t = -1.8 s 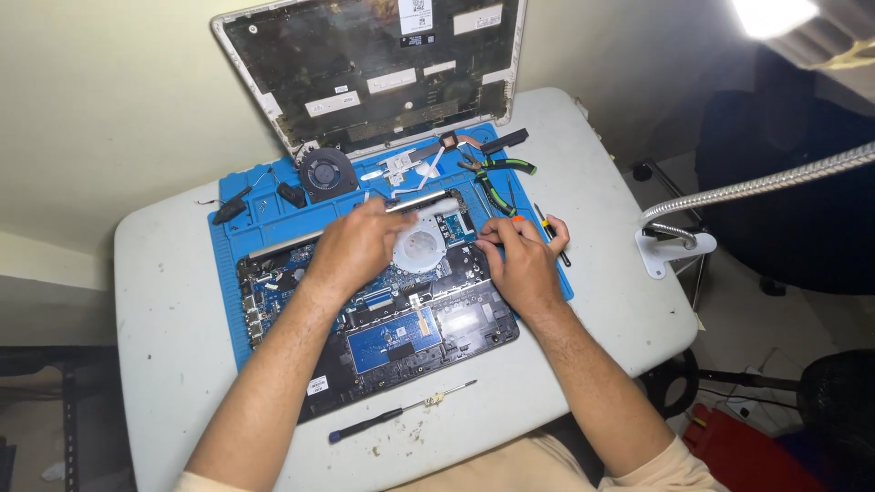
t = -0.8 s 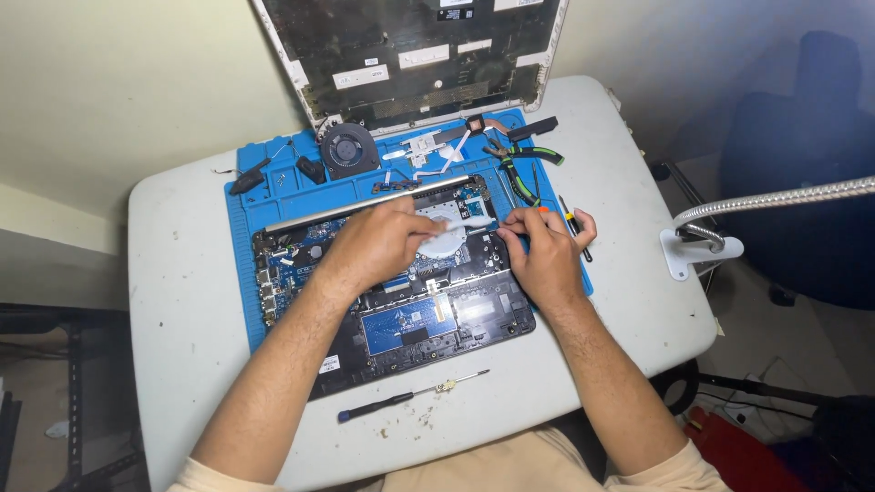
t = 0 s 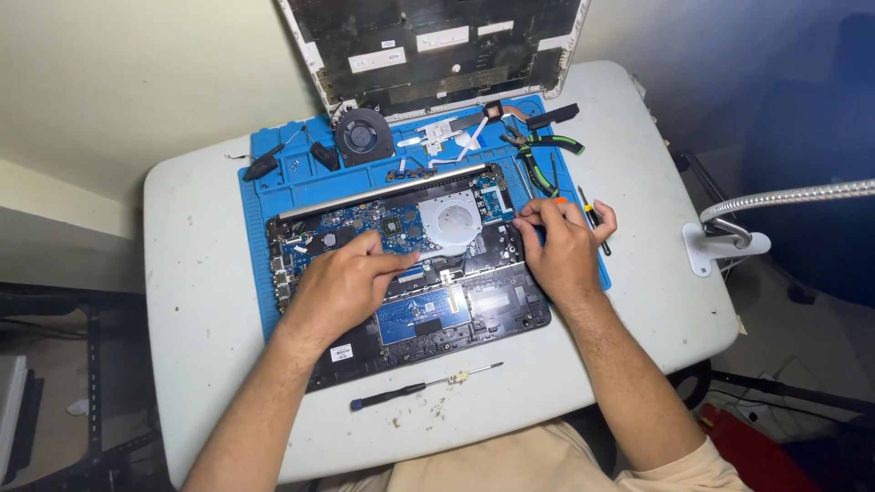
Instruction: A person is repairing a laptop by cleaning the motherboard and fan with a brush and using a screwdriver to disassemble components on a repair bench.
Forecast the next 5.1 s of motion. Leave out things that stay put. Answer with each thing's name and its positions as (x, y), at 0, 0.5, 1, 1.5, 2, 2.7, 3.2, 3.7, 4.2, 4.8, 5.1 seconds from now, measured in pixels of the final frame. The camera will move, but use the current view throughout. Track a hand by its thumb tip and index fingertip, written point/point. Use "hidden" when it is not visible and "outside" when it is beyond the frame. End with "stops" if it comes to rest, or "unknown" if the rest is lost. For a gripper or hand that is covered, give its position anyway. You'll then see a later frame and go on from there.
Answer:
white and black toothbrush: (417, 257) (390, 297) (375, 342) (300, 338) (281, 302) (314, 291) (280, 285) (284, 278) (266, 284) (286, 281) (271, 283)
left hand: (394, 271)/(408, 267) (365, 309)/(384, 305) (350, 361)/(377, 339) (282, 363)/(297, 340) (263, 319)/(278, 303) (291, 303)/(311, 291) (266, 303)/(280, 280) (268, 295)/(287, 277) (243, 301)/(260, 296) (274, 296)/(286, 288) (259, 295)/(272, 280)

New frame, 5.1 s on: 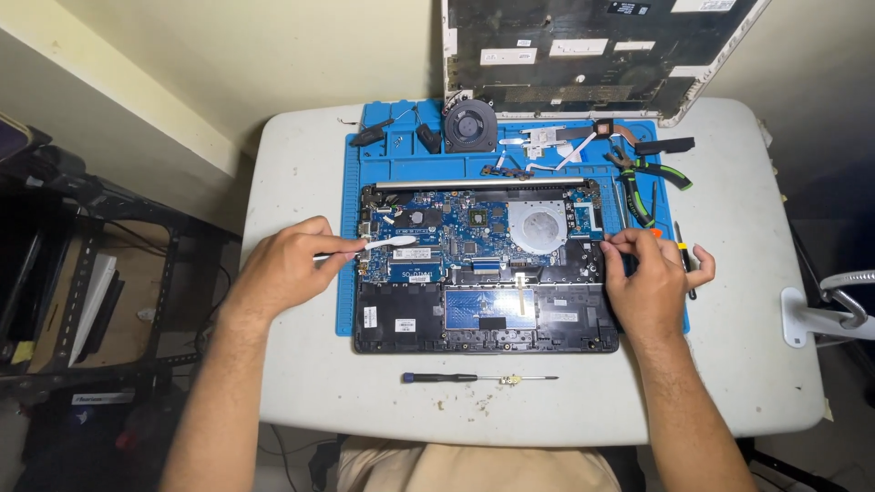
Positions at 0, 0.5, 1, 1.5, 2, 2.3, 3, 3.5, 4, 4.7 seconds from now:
white and black toothbrush: (361, 247) (335, 254) (330, 241) (327, 249) (326, 306) (331, 285) (379, 328) (384, 334) (394, 337) (310, 344)
left hand: (349, 255)/(362, 245) (325, 266)/(337, 249) (324, 252)/(328, 241) (318, 264)/(327, 245) (317, 310)/(332, 300) (323, 293)/(336, 278) (368, 335)/(382, 328) (365, 343)/(384, 332) (379, 347)/(393, 336) (294, 353)/(311, 341)

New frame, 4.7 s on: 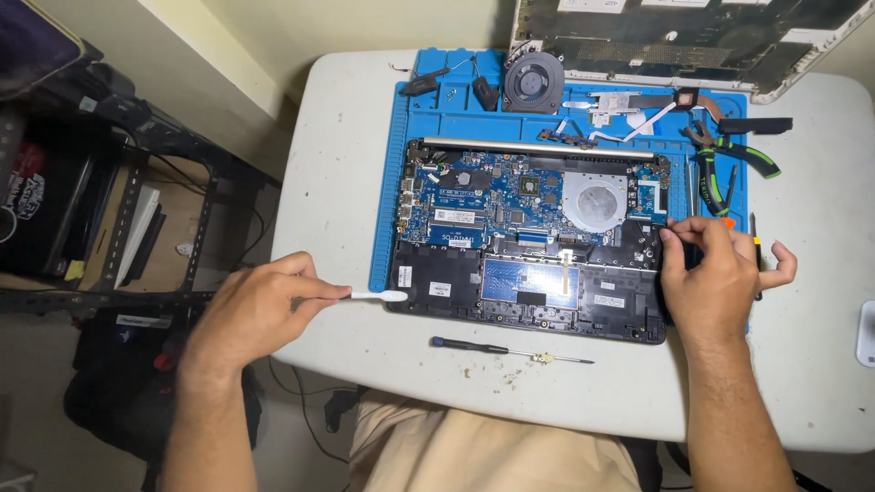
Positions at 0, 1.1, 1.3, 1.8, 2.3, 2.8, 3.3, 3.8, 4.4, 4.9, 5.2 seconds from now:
white and black toothbrush: (346, 295) (412, 294) (350, 289) (364, 267) (344, 269) (372, 280) (330, 271) (399, 290) (434, 277) (491, 276) (591, 275)
left hand: (330, 301)/(347, 292) (393, 303)/(413, 293) (335, 308)/(352, 289) (349, 281)/(361, 265) (331, 280)/(342, 272) (357, 291)/(371, 276) (316, 285)/(326, 272) (380, 301)/(398, 286) (414, 287)/(434, 273) (472, 287)/(484, 282) (554, 284)/(576, 287)

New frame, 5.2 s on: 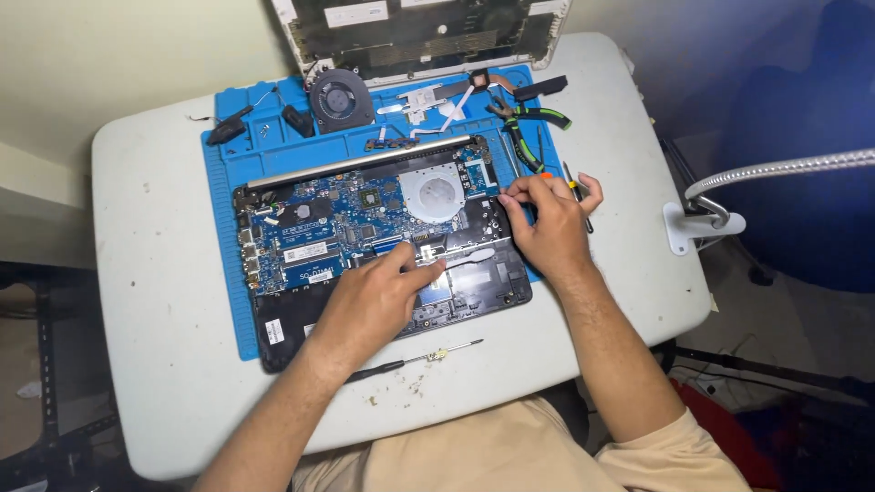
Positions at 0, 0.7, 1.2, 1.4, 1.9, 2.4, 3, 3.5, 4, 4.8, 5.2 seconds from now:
white and black toothbrush: (442, 267) (451, 280) (462, 253) (485, 244) (477, 250) (463, 248) (474, 249) (488, 235) (478, 232) (425, 324) (239, 246)
left hand: (412, 287)/(434, 282) (424, 275)/(442, 278) (434, 260)/(454, 263) (456, 252)/(476, 252) (451, 261)/(467, 261) (435, 263)/(453, 261) (446, 260)/(466, 260) (459, 249)/(479, 245) (444, 246)/(468, 241) (405, 338)/(419, 316) (237, 281)/(227, 259)
right hand: (505, 198)/(512, 198) (508, 189)/(513, 193) (518, 185)/(511, 190) (524, 185)/(512, 189) (535, 193)/(514, 191) (529, 191)/(512, 193) (528, 190)/(512, 193) (532, 194)/(510, 192) (531, 198)/(511, 193) (523, 196)/(508, 193) (508, 193)/(507, 194)

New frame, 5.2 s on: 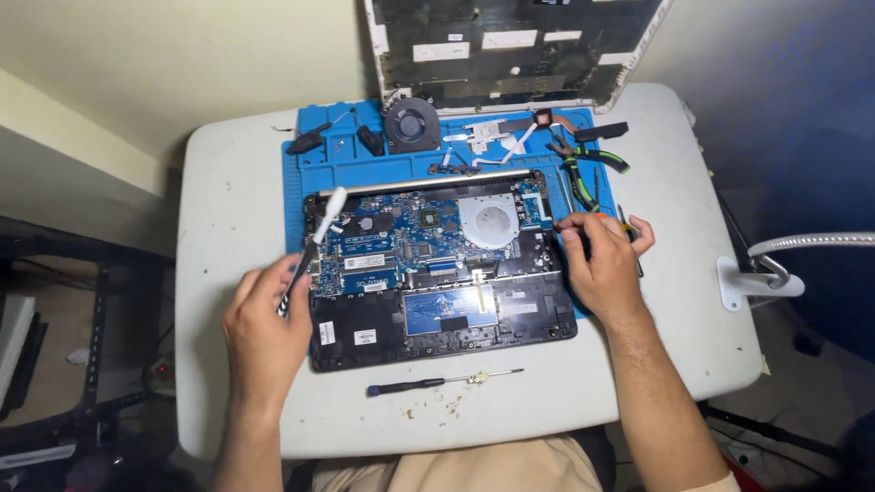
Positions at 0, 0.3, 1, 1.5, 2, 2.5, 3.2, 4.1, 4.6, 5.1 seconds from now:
white and black toothbrush: (310, 249) (279, 218) (289, 225) (289, 231) (288, 230) (286, 229) (291, 228) stops
left hand: (304, 281)/(298, 259) (280, 230)/(271, 218) (298, 248)/(284, 228) (291, 242)/(282, 235) (282, 235)/(281, 234) (283, 237)/(284, 236) (284, 236)/(284, 235) (286, 235)/(284, 230) stops
right hand: (564, 228)/(562, 229) (561, 231)/(561, 232) (599, 222)/(575, 214) (558, 228)/(583, 235) (557, 230)/(587, 226) (584, 227)/(588, 259) (583, 222)/(569, 228) (581, 219)/(572, 223) (568, 227)/(604, 235) (577, 225)/(593, 219)

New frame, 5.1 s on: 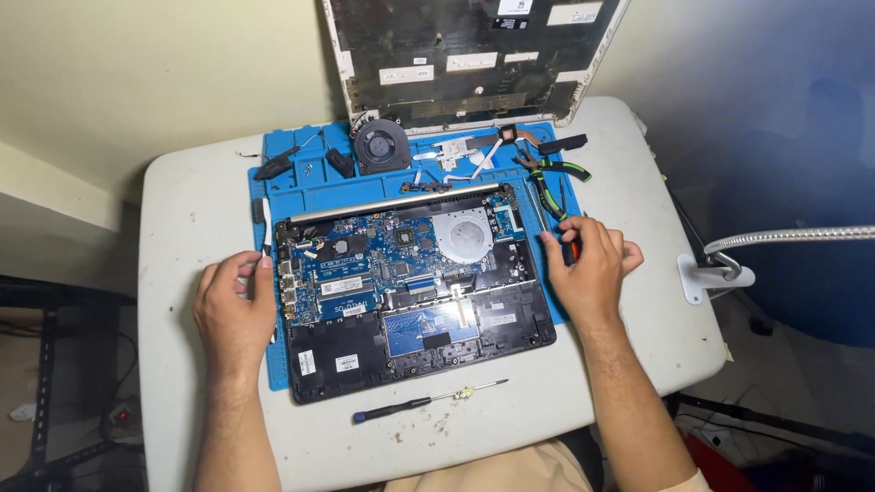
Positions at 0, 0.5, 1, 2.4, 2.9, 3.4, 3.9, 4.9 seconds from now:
metal tweezers: (536, 206) (536, 206) (536, 206) (557, 223) (408, 194) (341, 168) (334, 165) (337, 183)
left hand: (261, 262)/(258, 257) (405, 395)/(382, 379) (416, 420)/(412, 416) (420, 401)/(414, 398) (421, 405)/(413, 403) (416, 406)/(409, 404) stops
right hand: (547, 236)/(562, 230) (547, 235)/(560, 228) (541, 239)/(550, 239) (573, 245)/(585, 254) (419, 205)/(426, 205) (348, 178)/(354, 168) (339, 174)/(353, 171) (341, 189)/(347, 190)

